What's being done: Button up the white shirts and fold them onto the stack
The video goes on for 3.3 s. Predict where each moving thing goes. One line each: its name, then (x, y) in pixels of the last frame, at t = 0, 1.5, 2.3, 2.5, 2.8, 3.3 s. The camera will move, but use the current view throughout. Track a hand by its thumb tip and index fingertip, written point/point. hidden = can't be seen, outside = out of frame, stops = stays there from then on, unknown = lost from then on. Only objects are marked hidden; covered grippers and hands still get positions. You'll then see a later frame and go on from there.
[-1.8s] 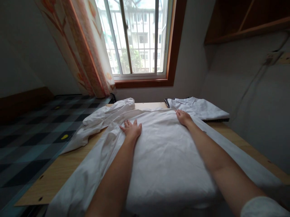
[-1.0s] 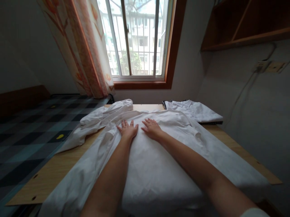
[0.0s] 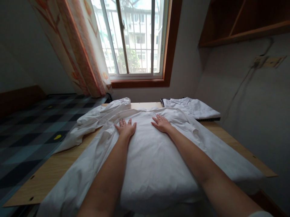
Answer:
right hand: (151, 123)/(153, 118) (171, 114)/(173, 112) (149, 125)/(150, 120) stops

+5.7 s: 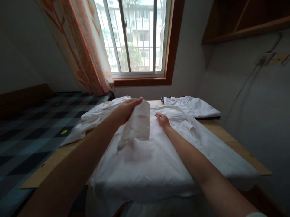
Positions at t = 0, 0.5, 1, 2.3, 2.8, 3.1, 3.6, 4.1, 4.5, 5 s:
left hand: (149, 103)/(150, 109) (148, 130)/(152, 125) (128, 134)/(128, 126) (121, 135)/(125, 130) (125, 135)/(128, 128) (122, 134)/(127, 130) (125, 133)/(128, 132) (128, 139)/(131, 137) (123, 133)/(127, 134) (125, 134)/(127, 134)
right hand: (157, 114)/(154, 116) (166, 122)/(164, 121) (162, 139)/(153, 133) (214, 135)/(212, 128) unknown

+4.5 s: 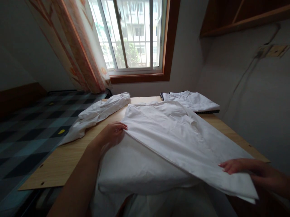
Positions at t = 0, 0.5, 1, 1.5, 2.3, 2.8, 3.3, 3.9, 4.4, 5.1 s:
left hand: (123, 130)/(127, 131) (125, 130)/(127, 131) (135, 131)/(135, 124) (135, 131)/(135, 124) (140, 117)/(135, 112) (139, 112)/(134, 108) (137, 110)/(131, 107) (134, 109)/(128, 106) (130, 108)/(129, 103) (130, 122)/(126, 116)
right hand: (240, 177)/(229, 174) (233, 144)/(219, 143) (141, 132)/(136, 129) (143, 129)/(144, 123) stops

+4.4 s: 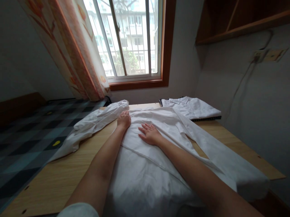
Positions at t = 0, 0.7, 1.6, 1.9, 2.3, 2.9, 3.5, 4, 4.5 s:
white long-sleeved shirt: (154, 149) (154, 153) (156, 154) (156, 155) stops
left hand: (129, 116)/(127, 111) (129, 132)/(125, 125) (99, 169)/(96, 160) (101, 166)/(100, 158) (105, 176)/(111, 162) (99, 186)/(105, 169) outside unknown

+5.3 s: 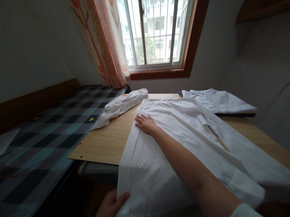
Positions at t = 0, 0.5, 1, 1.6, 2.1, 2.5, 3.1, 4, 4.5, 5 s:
left hand: (131, 193)/(129, 199) (131, 196)/(127, 209) unknown

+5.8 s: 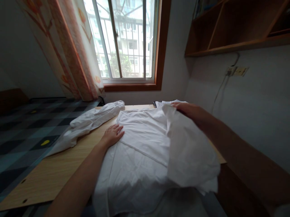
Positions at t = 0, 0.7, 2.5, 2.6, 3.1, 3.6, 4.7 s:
white long-sleeved shirt: (146, 148) (145, 147) (144, 145) (145, 145) (145, 146) (146, 142) (146, 145)
left hand: (124, 132)/(122, 127) (137, 139)/(131, 142) (133, 137)/(131, 139) (133, 137)/(131, 140) (133, 138)/(131, 140) (135, 130)/(133, 132) (134, 130)/(133, 132)
right hand: (162, 110)/(158, 114) (168, 139)/(169, 143) (170, 131)/(170, 132) (168, 120)/(169, 124) (156, 109)/(158, 111) (159, 98)/(159, 99) (160, 109)/(162, 111)

